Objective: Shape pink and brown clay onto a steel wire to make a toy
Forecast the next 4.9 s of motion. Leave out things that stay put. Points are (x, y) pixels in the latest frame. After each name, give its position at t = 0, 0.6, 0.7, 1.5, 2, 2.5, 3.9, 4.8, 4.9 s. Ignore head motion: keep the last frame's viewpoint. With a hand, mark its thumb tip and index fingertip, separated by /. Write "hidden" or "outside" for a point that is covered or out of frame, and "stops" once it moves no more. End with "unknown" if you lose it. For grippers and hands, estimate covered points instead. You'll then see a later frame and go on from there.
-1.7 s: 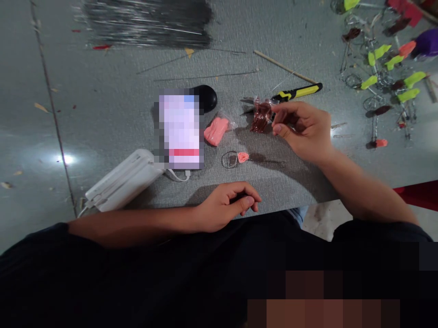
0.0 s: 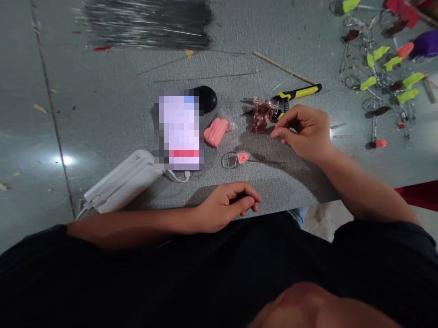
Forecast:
small piece of brown clay: (272, 134) (274, 126) (274, 130) (273, 126) (282, 137) (286, 154) (277, 160) stops
left hand: (257, 202)/(258, 204) (252, 194)/(256, 198) (252, 195)/(256, 199) (253, 197)/(257, 200) (256, 199)/(261, 200) (267, 194)/(272, 197) (266, 186)/(265, 165) (264, 185)/(260, 160) (264, 185)/(260, 160)
right hand: (267, 132)/(275, 130) (270, 128)/(273, 127) (270, 129)/(275, 132) (270, 128)/(268, 118) (277, 138)/(278, 135) (283, 158)/(286, 156) (274, 164)/(268, 156) (279, 162)/(278, 166) (279, 161)/(278, 165)

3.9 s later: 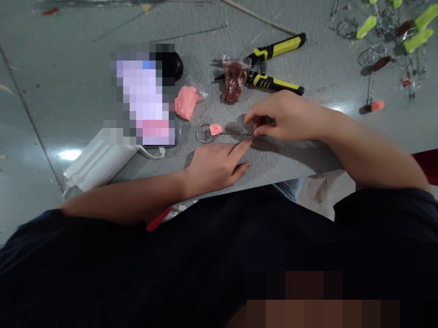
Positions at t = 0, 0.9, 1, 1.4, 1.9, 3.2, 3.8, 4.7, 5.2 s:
left hand: (246, 163)/(247, 140) (245, 162)/(241, 135) (245, 162)/(241, 136) (245, 162)/(242, 136) (245, 162)/(241, 135) (245, 162)/(242, 135) (243, 162)/(242, 134) (235, 161)/(245, 169) (249, 181)/(254, 179)
right hand: (254, 137)/(246, 128) (256, 133)/(257, 139) (256, 132)/(257, 138) (255, 133)/(256, 138) (262, 129)/(258, 138) (255, 132)/(245, 131) (248, 129)/(255, 131) (242, 167)/(245, 159) (243, 135)/(249, 136)

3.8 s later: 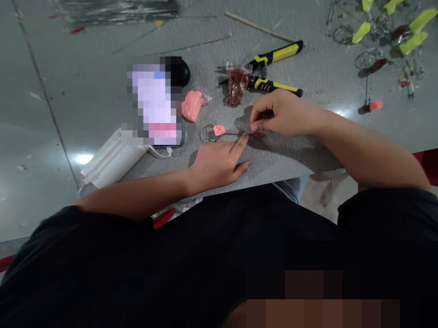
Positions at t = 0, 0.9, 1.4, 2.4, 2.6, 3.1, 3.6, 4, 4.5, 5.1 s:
looped steel wire with pink clay rose: (229, 134) (227, 133) (229, 134) (232, 123) stops
left hand: (245, 161)/(244, 135) (237, 159)/(246, 167) (251, 178)/(255, 177) (248, 167)/(259, 159) (246, 164)/(253, 161) (247, 161)/(244, 160) (247, 162)/(243, 166) (249, 161)/(249, 160) stops
right hand: (250, 129)/(257, 131) (243, 165)/(246, 157) (245, 135)/(251, 137) (246, 132)/(254, 137) (243, 136)/(249, 139) (245, 156)/(246, 160) (271, 118)/(267, 129) (260, 96)/(262, 97) (258, 120)/(266, 119) (260, 118)/(258, 120)

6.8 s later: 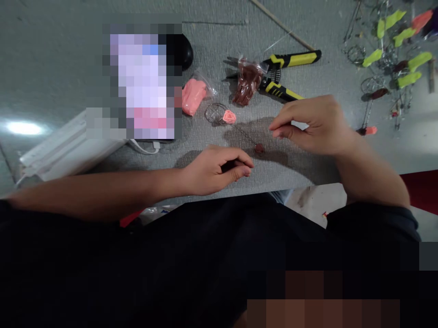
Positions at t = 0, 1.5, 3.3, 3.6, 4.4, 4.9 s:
small piece of brown clay: (259, 149) (260, 149) (260, 149) (260, 149) (269, 142) (268, 141)
left hand: (250, 171)/(251, 170) (249, 171)/(252, 171) (247, 166)/(255, 171) (244, 164)/(253, 163) (262, 157)/(262, 142) (259, 156)/(258, 150)
right hand: (271, 132)/(268, 137) (260, 150)/(260, 152) (266, 160)/(266, 150) (270, 138)/(268, 134) (270, 139)/(277, 142) (272, 136)/(268, 132)

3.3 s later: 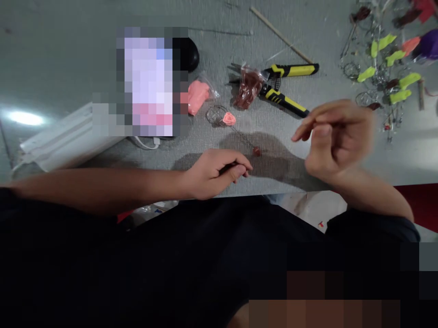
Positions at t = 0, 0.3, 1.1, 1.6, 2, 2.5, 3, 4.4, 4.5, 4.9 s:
small piece of brown clay: (257, 151) (257, 151) (266, 145) (265, 144) (264, 143) (263, 142) (261, 147) (258, 148) stops
left hand: (243, 167)/(250, 172) (240, 165)/(249, 165) (259, 160)/(259, 145) (255, 158)/(255, 153) (254, 152)/(257, 142) (257, 150)/(259, 142) (256, 144)/(258, 147) (254, 152)/(253, 150) (253, 151)/(252, 151) (249, 154)/(251, 151)
right hand: (262, 162)/(262, 153) (266, 141)/(264, 137) (267, 143)/(274, 146) (269, 140)/(266, 136) (267, 141)/(269, 147) (265, 145)/(262, 137) (263, 154)/(262, 142) (264, 149)/(261, 149) stops

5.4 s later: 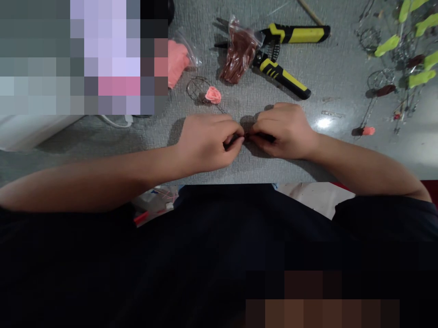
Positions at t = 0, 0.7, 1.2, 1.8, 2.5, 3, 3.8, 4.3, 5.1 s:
left hand: (239, 139)/(239, 140) (235, 143)/(239, 137) (253, 178)/(241, 173) (228, 134)/(237, 134) (227, 141)/(234, 141) (231, 144)/(237, 144) (246, 145)/(247, 140) (246, 133)/(243, 138) (240, 141)/(245, 133)
right hand: (249, 137)/(251, 136) (254, 141)/(256, 141) (249, 174)/(252, 172) (263, 127)/(260, 123) (260, 128)/(246, 130) (250, 155)/(266, 152) (248, 170)/(244, 134) (249, 153)/(240, 127) (254, 136)/(253, 140)

